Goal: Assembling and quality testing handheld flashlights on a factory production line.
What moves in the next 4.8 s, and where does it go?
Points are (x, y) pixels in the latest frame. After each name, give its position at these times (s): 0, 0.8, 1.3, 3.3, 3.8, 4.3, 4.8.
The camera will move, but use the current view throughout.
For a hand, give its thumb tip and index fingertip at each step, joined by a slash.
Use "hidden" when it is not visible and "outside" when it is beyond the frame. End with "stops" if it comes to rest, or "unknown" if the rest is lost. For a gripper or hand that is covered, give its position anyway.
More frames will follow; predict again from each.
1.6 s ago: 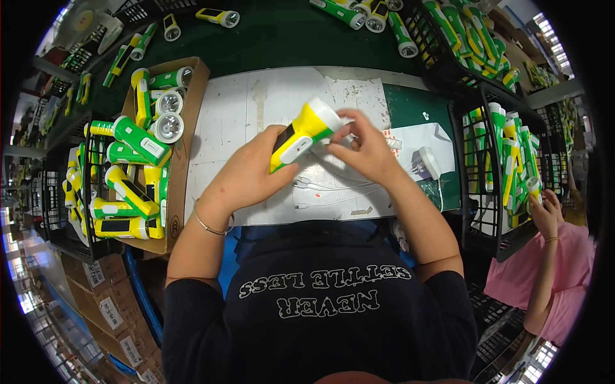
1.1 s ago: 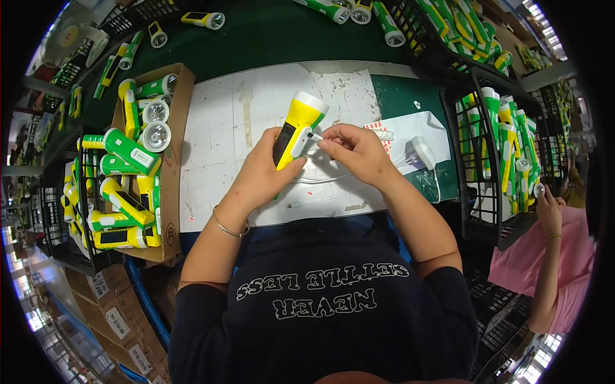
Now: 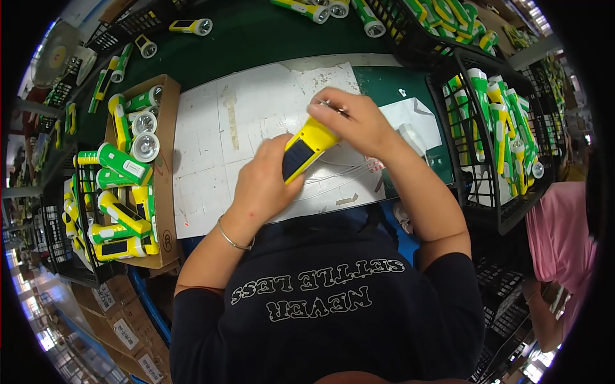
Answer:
green and yellow flashlight: (307, 146) (314, 150) (292, 157) hidden hidden hidden hidden
green and yellow flashlight: (367, 17) (367, 17) (367, 17) (361, 12) (287, 152) (279, 153) (287, 139)
thin metal tool: (332, 107) (336, 119) (339, 127) hidden hidden hidden (342, 134)
left hand: (297, 173)/(288, 139) (307, 176)/(300, 147) (291, 134)/(302, 135) (242, 112)/(271, 106) (271, 125)/(307, 121) (278, 124)/(301, 126) (276, 113)/(292, 118)
right hand: (318, 108)/(318, 106) (322, 107)/(326, 120) (353, 107)/(330, 125) (361, 34)/(360, 27) (325, 126)/(303, 96) (309, 113)/(307, 93) (326, 138)/(326, 126)

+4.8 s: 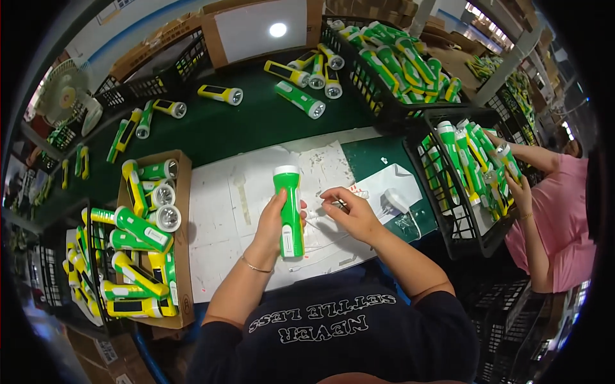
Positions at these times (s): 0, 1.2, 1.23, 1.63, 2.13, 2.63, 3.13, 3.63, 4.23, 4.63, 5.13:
green and yellow flashlight: (289, 211) (285, 210) (284, 209) (295, 217) (291, 226) (283, 209) (295, 207) (296, 207) (283, 200) (473, 136) hidden
thin metal tool: (337, 204) hidden hidden (324, 198) (314, 201) (305, 204) (323, 201) (317, 202) hidden hidden hidden
left hand: (280, 189)/(293, 193) (283, 191)/(285, 188) (286, 192)/(285, 188) (300, 227)/(289, 200) (282, 245)/(278, 221) (290, 235)/(271, 208) (303, 234)/(283, 206) (296, 229)/(281, 201) (275, 210)/(282, 188) (280, 203)/(282, 172) (291, 207)/(293, 194)
right hand: (325, 209)/(323, 199) (299, 213)/(321, 216) (303, 208)/(326, 213) (310, 220)/(302, 189) (317, 231)/(305, 194) (310, 211)/(311, 209) (316, 211)/(319, 209) (311, 211)/(318, 216) (307, 250)/(305, 218) (459, 155)/(470, 150) (376, 110)/(388, 97)

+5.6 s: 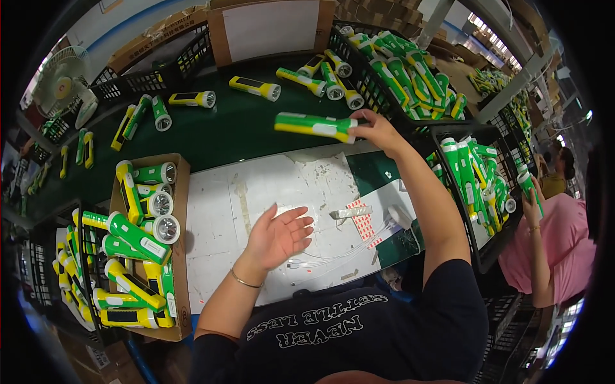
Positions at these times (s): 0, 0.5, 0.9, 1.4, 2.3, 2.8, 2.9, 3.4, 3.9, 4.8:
green and yellow flashlight: (315, 126) (285, 224) (279, 222) (306, 233) (307, 259) (311, 255) (313, 256) (297, 231) (294, 242) (286, 254)
thin metal tool: hidden hidden (327, 217) hidden hidden hidden hidden (336, 245) hidden hidden
left hand: (279, 209)/(307, 211) (276, 203)/(297, 206) (270, 201)/(288, 210) (289, 206)/(313, 205) (313, 218)/(312, 210) (309, 231)/(323, 226) (311, 233)/(325, 227) (299, 214)/(305, 213) (277, 217)/(295, 215) (291, 235)/(303, 230)
right hand: (349, 132)/(350, 120) (317, 198)/(314, 185) (319, 225)/(317, 217) (299, 264)/(293, 261) (299, 293)/(298, 294) (303, 285)/(297, 285) (305, 287)/(297, 285) (342, 240)/(337, 248) (324, 298)/(333, 292) (328, 219)/(335, 217)

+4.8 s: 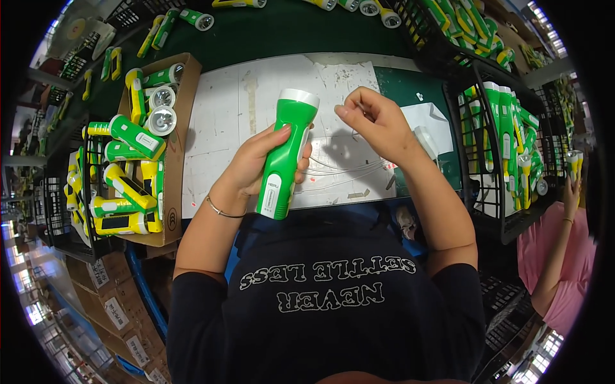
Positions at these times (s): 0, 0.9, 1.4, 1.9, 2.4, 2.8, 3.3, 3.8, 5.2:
green and yellow flashlight: (285, 154) (289, 149) (274, 143) (301, 141) (304, 129) (303, 124) (304, 122) (303, 118) (302, 115)
white multi-head charging cable: (354, 168) (354, 168) (334, 172) (342, 168) stops
left hand: (290, 126)/(307, 127) (279, 179)/(282, 151) (292, 163)/(281, 126) (315, 165)/(294, 119) (305, 152)/(293, 107) (307, 151)/(291, 106) (308, 148)/(290, 107) (306, 145)/(288, 102) (251, 137)/(285, 102)
right hand: (337, 115)/(347, 117) (315, 160)/(309, 119) (311, 150)/(316, 147) (322, 137)/(320, 137) (325, 138)/(324, 139) (325, 134)/(325, 136) (324, 129)/(325, 131) (323, 125)/(323, 127) (324, 134)/(323, 127)

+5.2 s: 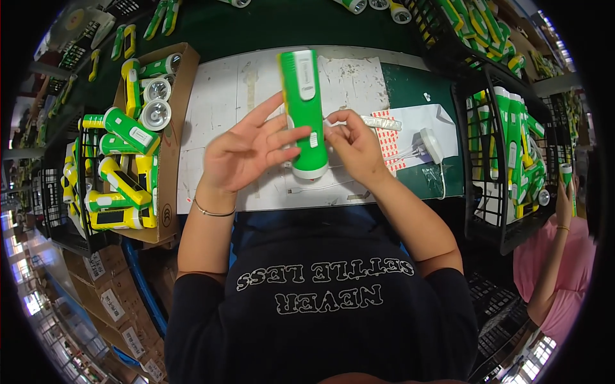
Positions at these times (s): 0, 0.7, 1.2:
green and yellow flashlight: (304, 113) (297, 128) (300, 129)
left hand: (249, 136)/(287, 98) (277, 112)/(306, 120) (295, 118)/(301, 104)
right hand: (326, 132)/(326, 125) (319, 164)/(323, 164) (322, 162)/(330, 163)

